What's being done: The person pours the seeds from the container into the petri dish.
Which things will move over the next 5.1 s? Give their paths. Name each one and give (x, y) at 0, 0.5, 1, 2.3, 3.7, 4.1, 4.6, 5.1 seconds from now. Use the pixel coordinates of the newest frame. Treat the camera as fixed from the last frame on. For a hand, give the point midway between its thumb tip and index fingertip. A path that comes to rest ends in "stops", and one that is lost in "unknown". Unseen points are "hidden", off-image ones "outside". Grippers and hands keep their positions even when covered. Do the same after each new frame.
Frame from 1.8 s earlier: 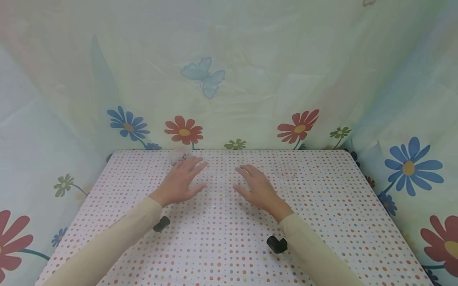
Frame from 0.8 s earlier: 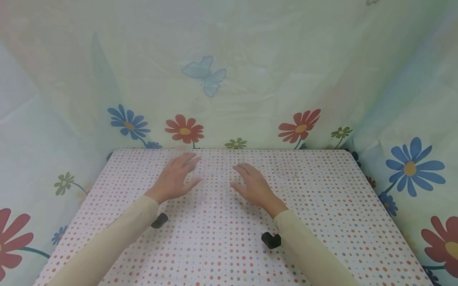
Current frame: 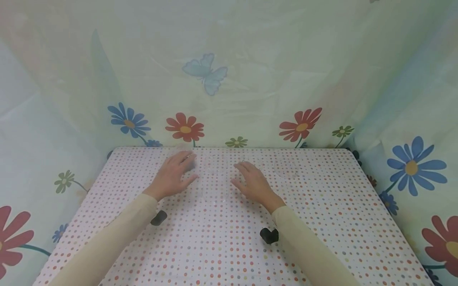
left hand: (206, 166) (204, 164) (202, 163) (193, 157) (188, 156) (186, 157) (188, 157) (190, 155)
right hand: (244, 173) (242, 172) (241, 171) (237, 168) (234, 164) stops

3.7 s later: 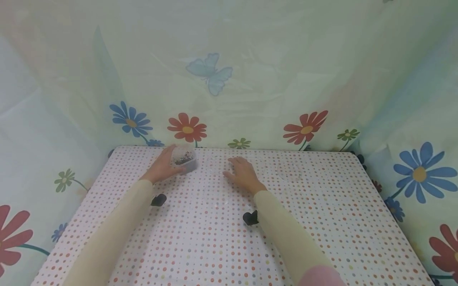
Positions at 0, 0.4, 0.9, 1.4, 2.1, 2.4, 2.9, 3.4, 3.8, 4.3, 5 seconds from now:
clear plastic seed container: (184, 158) (183, 158) (184, 158) (185, 157) (189, 154) (192, 152) (194, 151) (198, 152) (201, 152) stops
left hand: (190, 157) (188, 157) (190, 158) (192, 156) (197, 152) (200, 151) (204, 151) (209, 151) (210, 151) (211, 151) (215, 150)

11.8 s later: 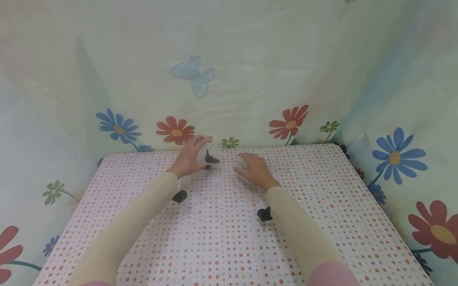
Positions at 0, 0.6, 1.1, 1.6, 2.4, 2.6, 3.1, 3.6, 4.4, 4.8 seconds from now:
clear plastic seed container: (210, 153) (219, 151) (224, 152) (226, 151) (227, 151) (228, 151) (229, 152) (230, 151) (234, 151) (235, 152)
left hand: (219, 150) (227, 150) (231, 150) (234, 150) (237, 150) (238, 150) (240, 150) (242, 150) (247, 150) (249, 150)
right hand: (247, 161) (257, 164) (260, 164) stops

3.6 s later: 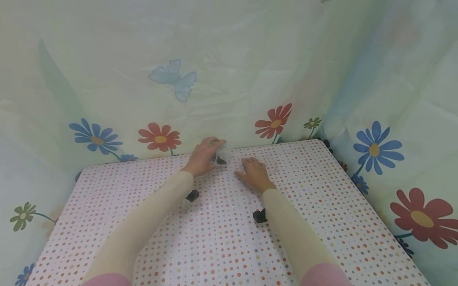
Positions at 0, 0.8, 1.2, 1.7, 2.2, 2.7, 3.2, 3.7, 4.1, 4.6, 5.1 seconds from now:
clear plastic seed container: (218, 154) (222, 154) (223, 154) (225, 155) (225, 154) (226, 155) (228, 156) (226, 155) (224, 154) (226, 154) (229, 154)
left hand: (230, 152) (235, 152) (237, 152) (239, 152) (241, 153) (242, 154) (244, 155) (240, 151) (237, 150) (237, 151) (242, 150)

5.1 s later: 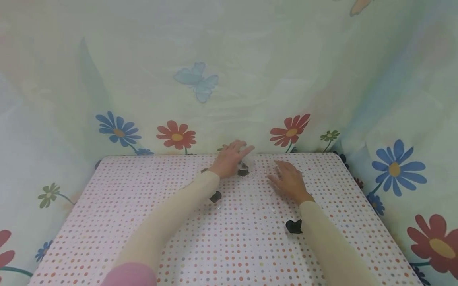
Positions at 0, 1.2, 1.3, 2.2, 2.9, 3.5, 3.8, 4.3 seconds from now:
clear plastic seed container: (242, 158) (251, 159) (252, 159) (256, 158) (260, 159) (265, 158) (268, 158) (273, 159)
left hand: (255, 155) (265, 155) (266, 155) (271, 156) (274, 156) (280, 159) (282, 160) (288, 162)
right hand: (283, 169) (294, 173) stops

